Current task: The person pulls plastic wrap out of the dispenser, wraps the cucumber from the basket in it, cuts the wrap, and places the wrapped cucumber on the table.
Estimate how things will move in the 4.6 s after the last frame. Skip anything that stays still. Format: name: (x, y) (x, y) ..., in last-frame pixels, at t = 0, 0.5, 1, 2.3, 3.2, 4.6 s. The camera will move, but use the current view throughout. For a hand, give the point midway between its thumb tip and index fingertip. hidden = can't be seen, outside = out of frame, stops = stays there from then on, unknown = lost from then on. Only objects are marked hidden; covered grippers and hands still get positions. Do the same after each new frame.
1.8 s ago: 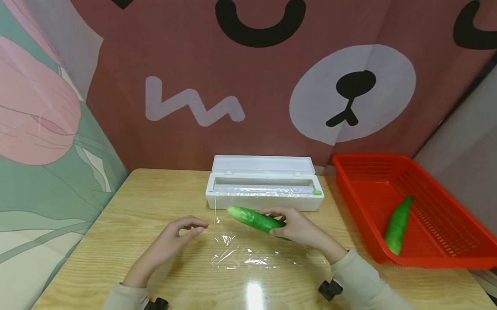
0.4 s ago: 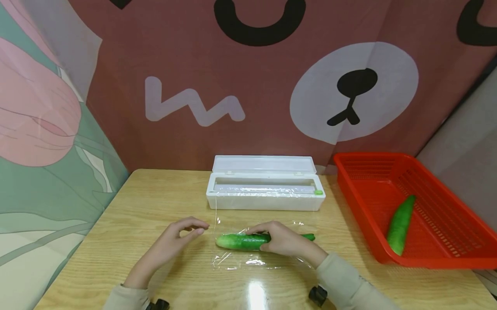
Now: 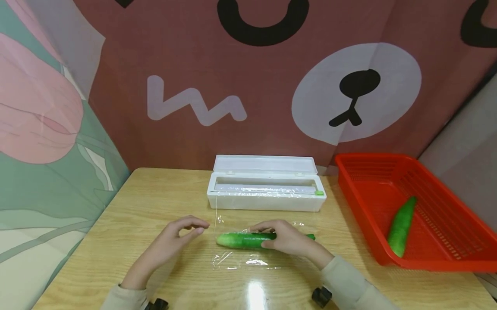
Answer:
left hand: (208, 228) (219, 237) (222, 250) (218, 271) (218, 266) (221, 231)
right hand: (257, 238) (271, 234) (290, 238) (325, 269) (326, 262) (318, 233)

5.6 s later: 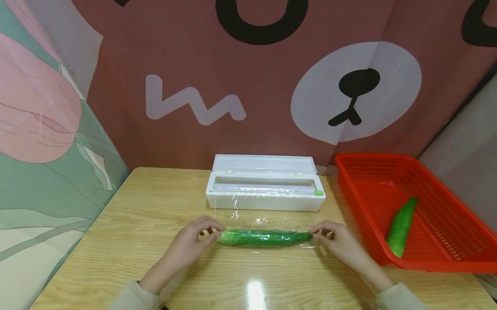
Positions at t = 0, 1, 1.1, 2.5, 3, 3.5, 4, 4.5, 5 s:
green cucumber: (264, 238) (264, 233) (264, 232) (263, 229) (263, 225) (263, 222) (263, 219) stops
clear plastic wrap sheet: (265, 227) (264, 222) (264, 222) (264, 220) (264, 218) (263, 217) (264, 215) stops
left hand: (224, 235) (229, 233) (229, 232) (228, 229) (226, 226) (228, 222) (228, 217) stops
right hand: (314, 235) (305, 237) (306, 237) (306, 234) (308, 229) (307, 223) (307, 223) (307, 218) (308, 218)

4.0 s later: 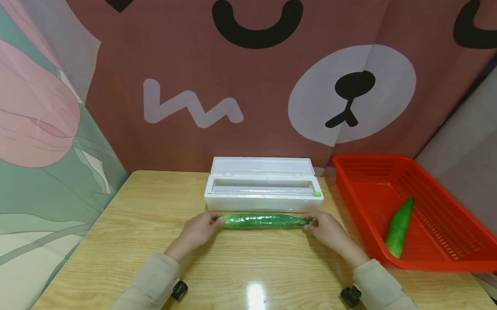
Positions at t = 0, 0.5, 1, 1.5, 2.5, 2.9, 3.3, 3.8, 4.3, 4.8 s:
clear plastic wrap sheet: (262, 216) (262, 213) (263, 214) (263, 215) (250, 215) stops
left hand: (226, 219) (225, 217) (226, 216) (226, 217) (229, 210) (244, 210) (257, 210) (276, 205) (296, 205) (312, 193)
right hand: (305, 224) (305, 219) (307, 219) (312, 207) (319, 194) stops

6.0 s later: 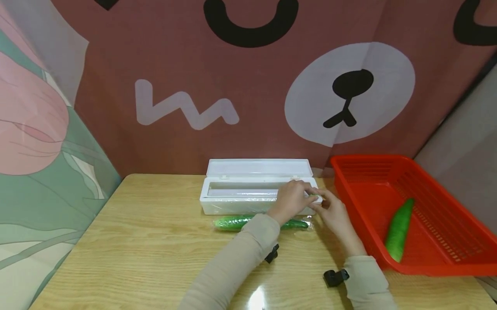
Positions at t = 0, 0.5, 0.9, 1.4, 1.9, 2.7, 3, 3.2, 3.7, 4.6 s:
small green cutter slider: (314, 197) (312, 196) (310, 196) (309, 197) (306, 196) (303, 196) (302, 196) stops
left hand: (321, 197) (320, 197) (318, 197) (315, 197) (312, 198) (310, 198) (309, 198) stops

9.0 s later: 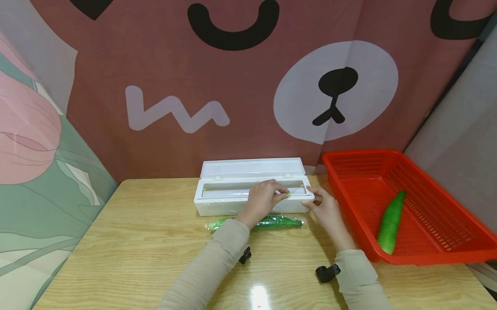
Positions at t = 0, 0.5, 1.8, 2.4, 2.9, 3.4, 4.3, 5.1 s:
small green cutter slider: (287, 195) (286, 194) (284, 195) (284, 195) (282, 195) (281, 195) (278, 195) (267, 194)
left hand: (292, 195) (291, 196) (288, 196) (290, 196) (290, 196) (289, 195) (285, 195) (275, 195)

